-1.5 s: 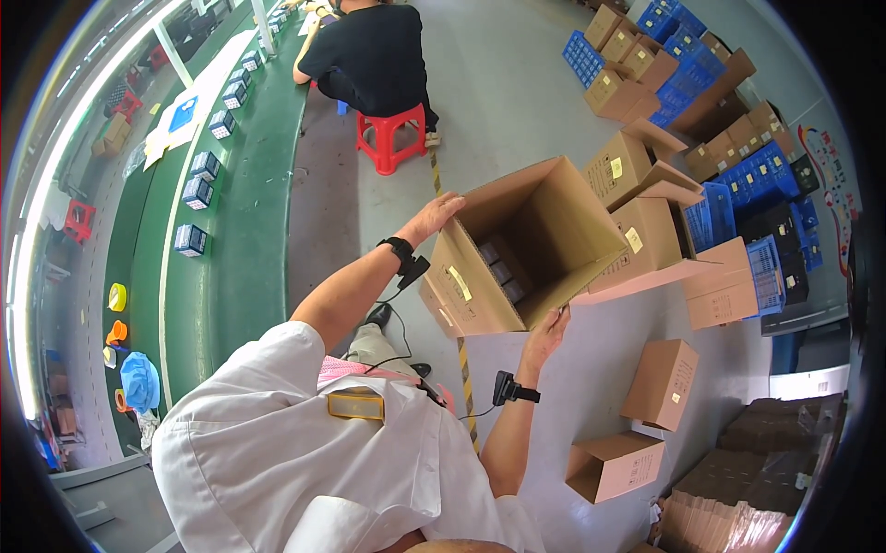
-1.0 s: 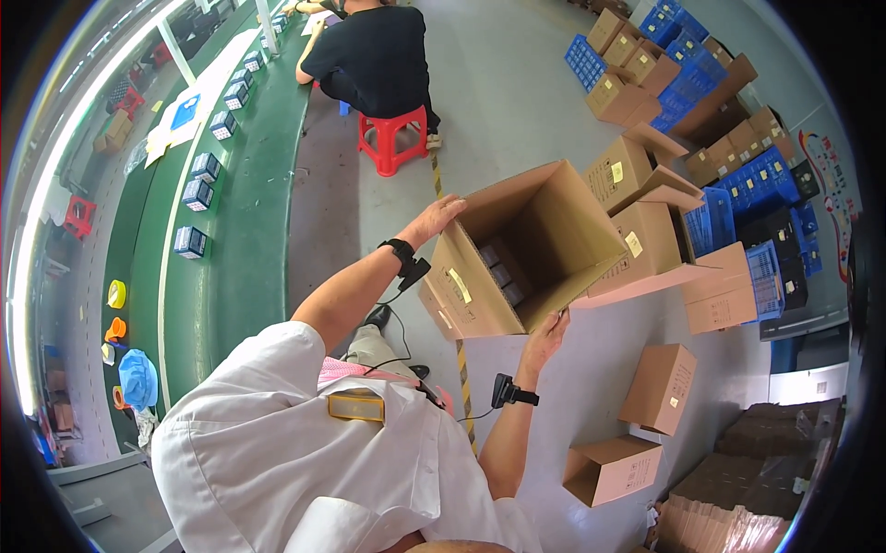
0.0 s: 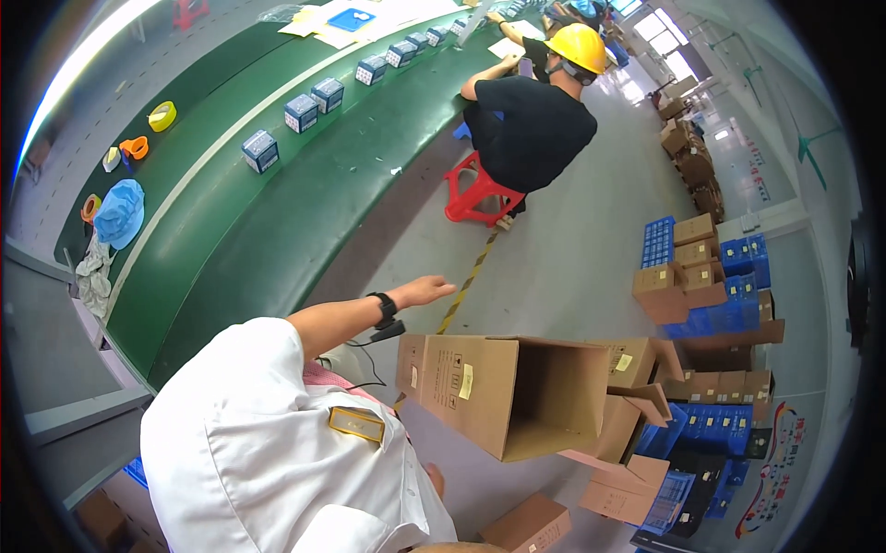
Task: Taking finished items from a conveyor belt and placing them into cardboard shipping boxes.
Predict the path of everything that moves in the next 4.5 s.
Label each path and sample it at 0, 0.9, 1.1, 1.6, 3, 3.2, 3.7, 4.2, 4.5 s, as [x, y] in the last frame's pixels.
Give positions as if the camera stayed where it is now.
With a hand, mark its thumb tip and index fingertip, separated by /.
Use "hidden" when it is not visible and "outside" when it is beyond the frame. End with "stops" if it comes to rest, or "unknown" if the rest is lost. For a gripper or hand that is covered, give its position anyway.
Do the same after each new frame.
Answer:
small blue and white product box: [260, 151] [260, 151] [260, 151] [261, 151] [280, 217] [278, 219] [361, 201] [590, 331] [566, 366]
small blue and white product box: [300, 113] [300, 113] [300, 113] [300, 113] [303, 209] [302, 214] [393, 210] [610, 369] [584, 394]
small blue and white product box: [327, 95] [327, 95] [327, 95] [319, 106] [327, 202] [328, 207] [426, 213] [626, 395] [587, 420]
left hand: [455, 290]/[446, 291] [268, 227]/[256, 203] [253, 179]/[238, 147] [255, 171]/[240, 141] [290, 246]/[281, 206] [287, 244]/[284, 206] [367, 233]/[384, 193] [584, 352]/[616, 341] [567, 379]/[593, 371]
right hand: [440, 464]/[433, 459] [342, 246]/[344, 234] [337, 154]/[332, 140] [322, 112]/[303, 101] [318, 227]/[307, 203] [321, 227]/[310, 203] [413, 234]/[412, 203] [601, 393]/[634, 369] [577, 411]/[600, 395]

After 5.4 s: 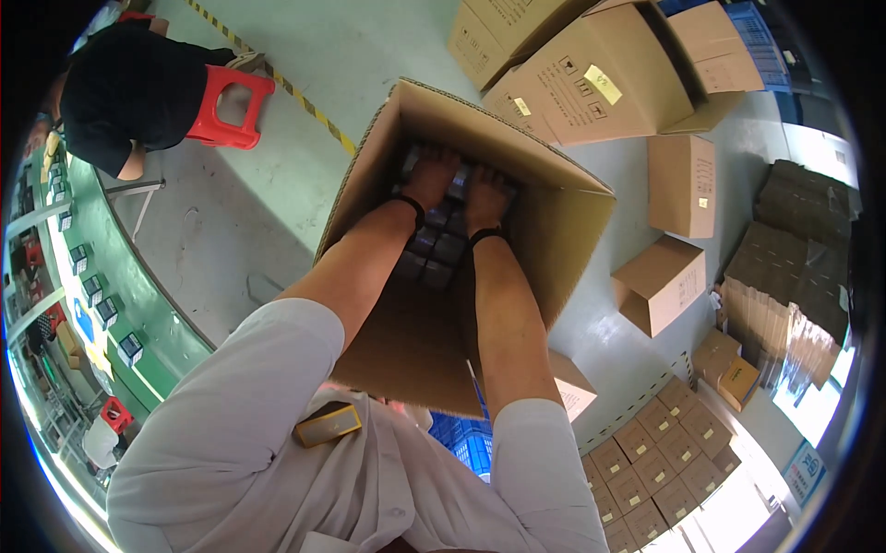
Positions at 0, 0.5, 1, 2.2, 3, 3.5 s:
small blue and white product box: [494, 194] [477, 199] hidden hidden hidden hidden
left hand: [444, 171]/[450, 159] [438, 182]/[447, 167] [462, 170]/[458, 168] [299, 395]/[262, 385] [306, 392]/[260, 377] [304, 391]/[258, 376]
right hand: [478, 183]/[481, 171] [458, 194]/[463, 183] [449, 191]/[457, 167] [472, 336]/[475, 321] [458, 321]/[466, 313] [456, 319]/[463, 312]

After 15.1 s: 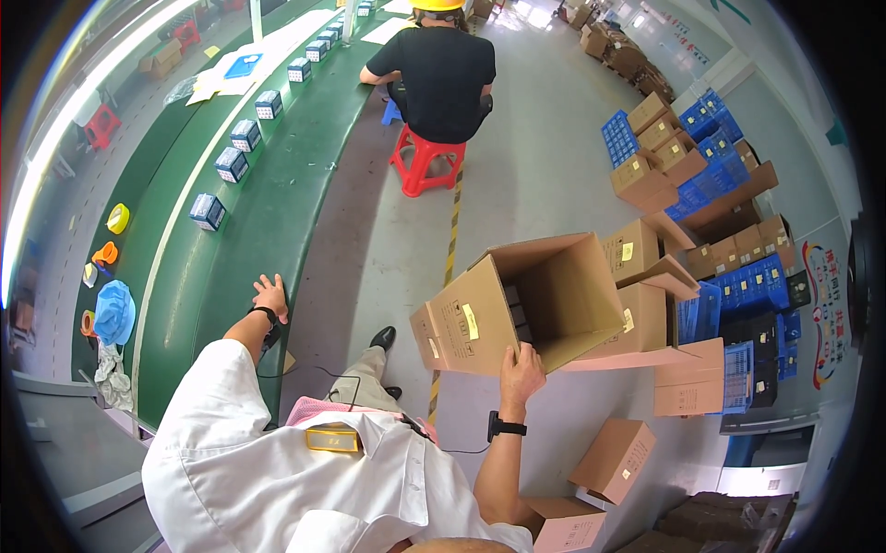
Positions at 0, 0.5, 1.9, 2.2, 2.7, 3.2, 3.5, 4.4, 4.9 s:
small blue and white product box: [208, 212] [208, 212] [208, 212] [208, 212] [208, 212] [209, 103] [221, 82] [236, 68] [247, 133]
small blue and white product box: [231, 165] [231, 165] [231, 165] [231, 165] [231, 165] [231, 165] [231, 165] [227, 134] [257, 201]
small blue and white product box: [246, 135] [246, 135] [246, 135] [246, 135] [246, 135] [246, 135] [246, 135] [241, 109] [272, 173]
right hand: [511, 349]/[521, 348] [511, 349]/[521, 347] [420, 316]/[421, 300] [367, 299]/[367, 286] [317, 258]/[310, 247] [285, 186]/[276, 182] [265, 166]/[252, 159] [240, 191]/[219, 183] [281, 237]/[256, 220]

